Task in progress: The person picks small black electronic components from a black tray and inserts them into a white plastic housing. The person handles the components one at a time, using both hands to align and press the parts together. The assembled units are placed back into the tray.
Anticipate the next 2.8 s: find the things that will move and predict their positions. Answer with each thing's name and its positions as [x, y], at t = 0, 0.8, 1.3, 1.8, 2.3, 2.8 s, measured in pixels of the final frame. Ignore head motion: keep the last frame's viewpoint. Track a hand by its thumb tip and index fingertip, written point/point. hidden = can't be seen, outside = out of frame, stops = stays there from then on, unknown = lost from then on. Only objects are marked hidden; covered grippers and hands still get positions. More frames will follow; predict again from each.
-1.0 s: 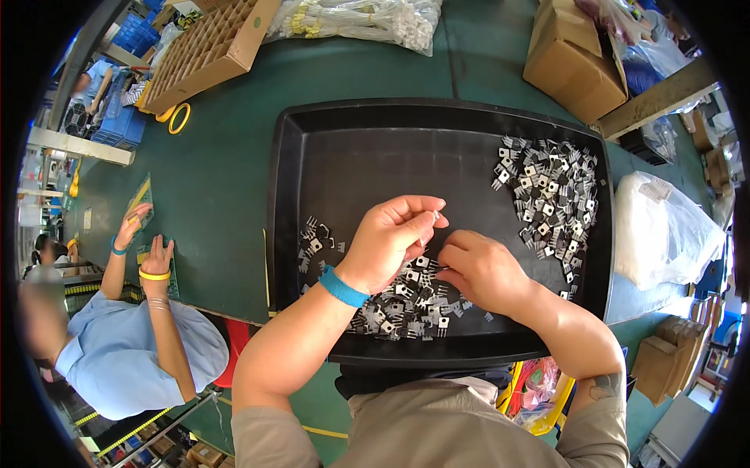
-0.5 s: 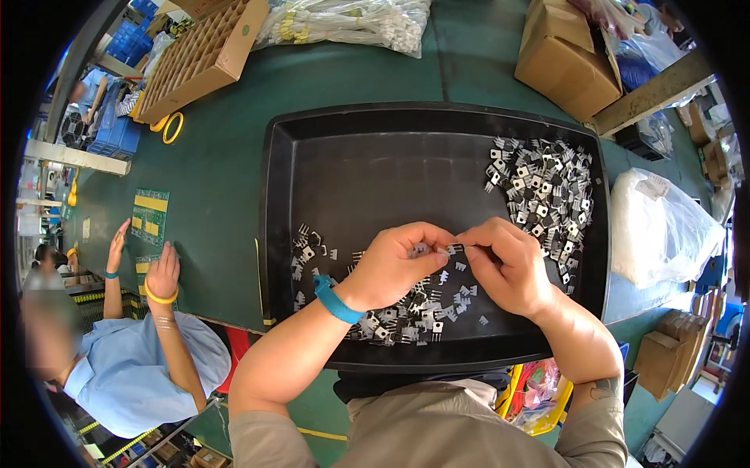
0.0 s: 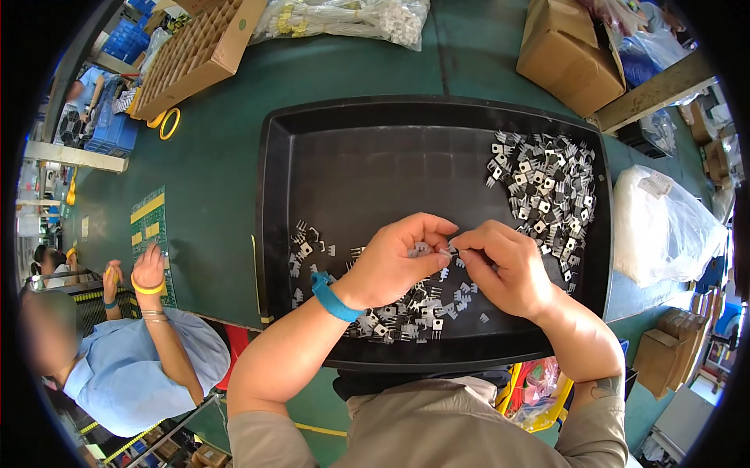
left hand: [447, 262]/[453, 234] [442, 254]/[441, 258] [440, 248]/[440, 252] [412, 239]/[427, 218] [428, 228]/[438, 215] [432, 233]/[445, 223]
right hand: [470, 254]/[462, 244] [464, 254]/[459, 250] [458, 253]/[452, 246] [445, 281]/[445, 269] [450, 288]/[448, 277] [456, 270]/[437, 250]

